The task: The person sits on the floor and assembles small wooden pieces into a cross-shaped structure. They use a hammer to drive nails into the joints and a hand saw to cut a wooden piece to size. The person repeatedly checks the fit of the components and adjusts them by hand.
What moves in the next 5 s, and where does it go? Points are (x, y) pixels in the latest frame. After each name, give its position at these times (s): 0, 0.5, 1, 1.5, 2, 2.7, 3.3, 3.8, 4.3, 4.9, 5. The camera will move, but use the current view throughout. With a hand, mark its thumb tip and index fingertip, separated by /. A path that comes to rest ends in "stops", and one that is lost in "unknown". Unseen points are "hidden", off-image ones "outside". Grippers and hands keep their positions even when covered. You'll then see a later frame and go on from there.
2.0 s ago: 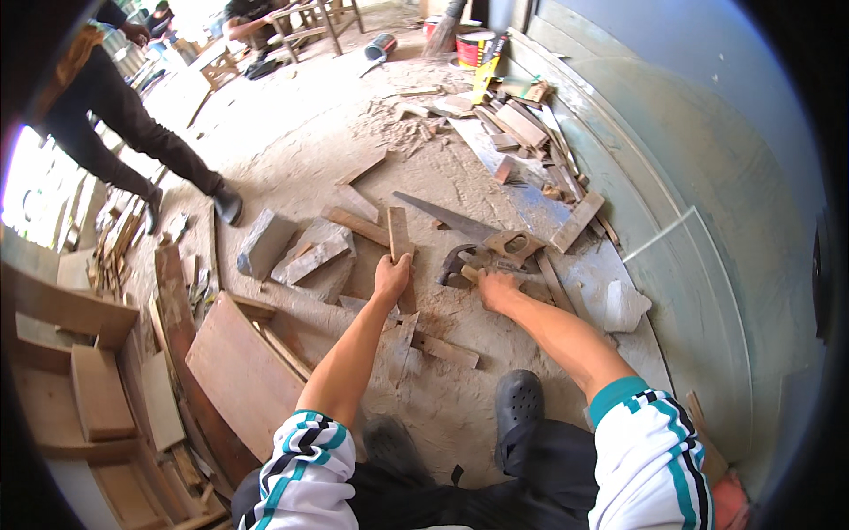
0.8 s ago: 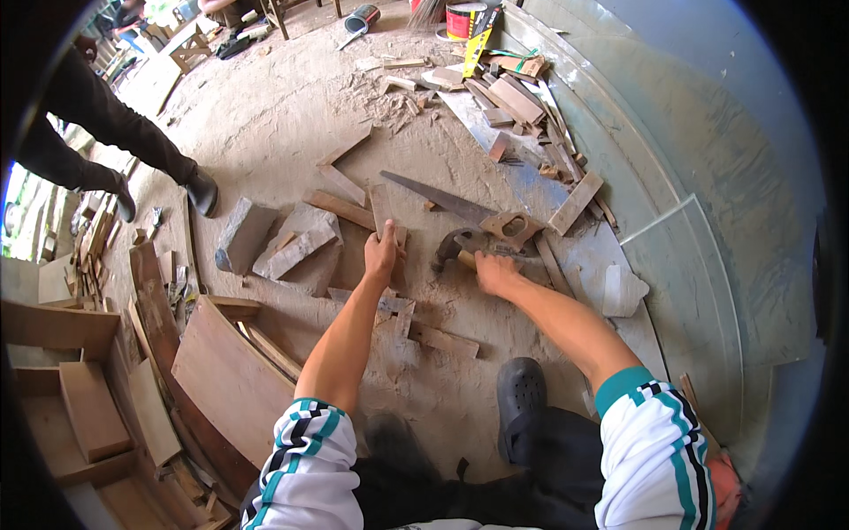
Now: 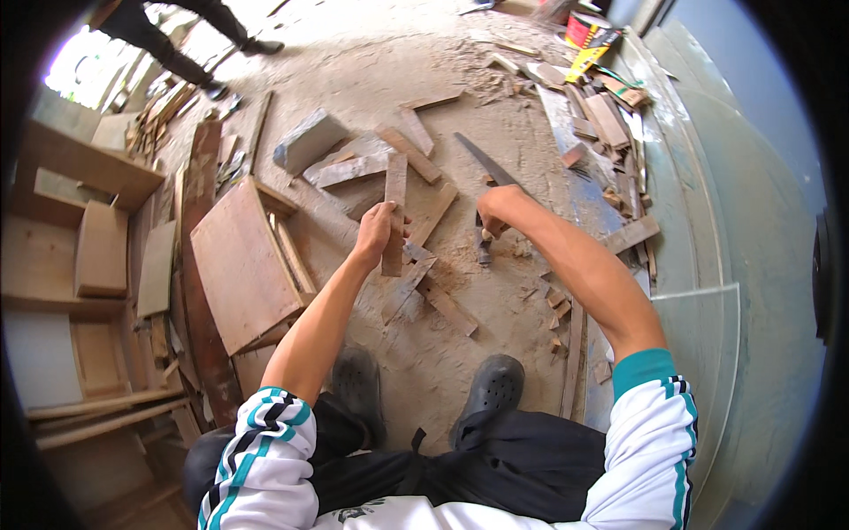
short wooden slat: (394, 215) (367, 242) (344, 265) (382, 259) (450, 305) (463, 315) hidden hidden hidden (382, 325) (385, 319)
brown wooden slat: (409, 154) (409, 152) (418, 152) (420, 163) (381, 291) (413, 309) (358, 323) (386, 352) (379, 353) (353, 337) (355, 335)
left hand: (392, 202)/(400, 211) (351, 225)/(376, 234) (337, 242)/(348, 251) (376, 243)/(390, 255) (404, 265)/(447, 256) (445, 258)/(486, 256) (316, 258)/(370, 252) (355, 283)/(378, 284) (340, 278)/(354, 256) (337, 255)/(330, 245) (334, 253)/(329, 247)
right hand: (501, 235)/(507, 227) (440, 178)/(444, 179) (432, 177)/(440, 168) (436, 163)/(476, 185) (436, 286)/(467, 282) (452, 320)/(472, 289) (386, 347)/(431, 306) (414, 392)/(445, 369) (422, 384)/(438, 371) (425, 363)/(437, 350) (422, 360)/(435, 351)

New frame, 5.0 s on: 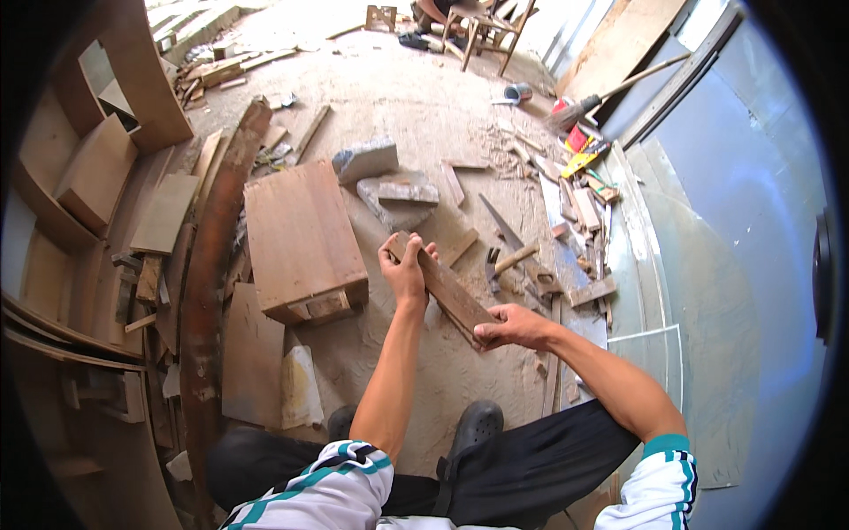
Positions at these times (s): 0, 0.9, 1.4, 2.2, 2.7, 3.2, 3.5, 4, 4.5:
short wooden slat: (443, 299) hidden hidden hidden hidden hidden hidden (520, 281) (513, 323)
brown wooden slat: (448, 289) (419, 297) (442, 299) (467, 312) (481, 311) (509, 229) (504, 222) (529, 282) (522, 322)
cross-shaped wooden assembly: (455, 252) (455, 252) (455, 252) (439, 282) (427, 286) (440, 251) (428, 275) (445, 336) (434, 339)
left hand: (416, 237)/(397, 237) (394, 244)/(375, 243) (434, 248)/(419, 244) (429, 303)/(419, 290) (423, 301)/(409, 283) (418, 254)/(424, 274) (391, 280)/(405, 298) (414, 333)/(423, 354) (402, 316)/(395, 317)
right hand: (476, 330)/(475, 333) (426, 328)/(426, 325) (440, 327)/(443, 328) (461, 341)/(473, 343) (471, 334)/(468, 336) (489, 250)/(492, 246) (486, 248)/(486, 244) (506, 295)/(502, 299) (493, 338)/(494, 343)

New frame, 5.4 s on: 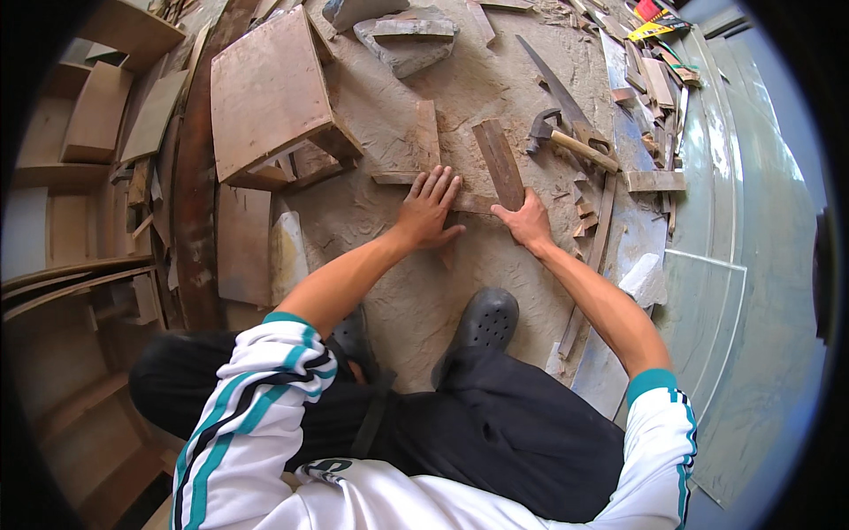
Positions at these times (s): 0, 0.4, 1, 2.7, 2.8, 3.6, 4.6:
brown wooden slat: (503, 172) (498, 179) (488, 182) (524, 178) (524, 178) (477, 221) (477, 221)
left hand: (462, 215)/(456, 172) (420, 181)/(392, 155) (435, 198)/(424, 169) (434, 209)/(424, 196) (436, 208)/(425, 196) (423, 210)/(410, 204) (436, 203)/(411, 196)
right hand: (496, 206)/(519, 195) (494, 212)/(515, 198) (492, 217)/(514, 199) (540, 213)/(559, 190) (532, 210)/(552, 186) (521, 254)/(527, 223) (520, 256)/(525, 231)

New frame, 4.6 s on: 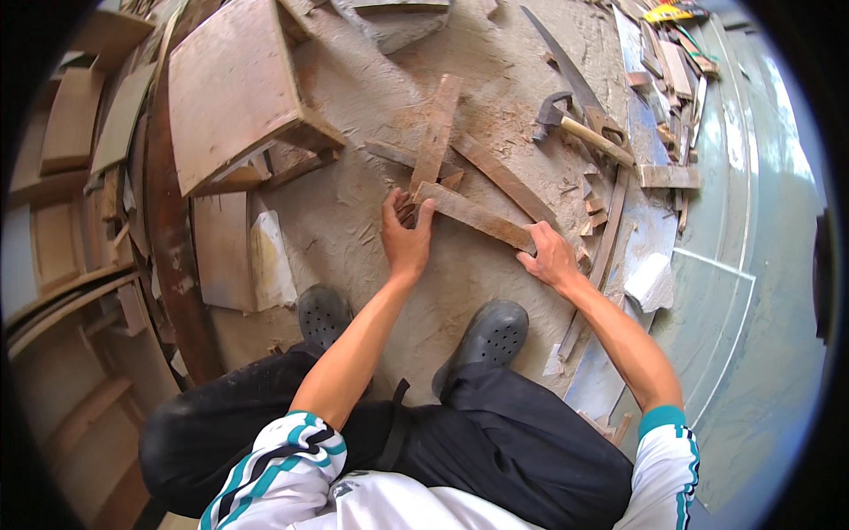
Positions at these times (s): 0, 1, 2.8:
left hand: (429, 200)/(400, 190) (433, 191)/(417, 192) (426, 188)/(418, 193)

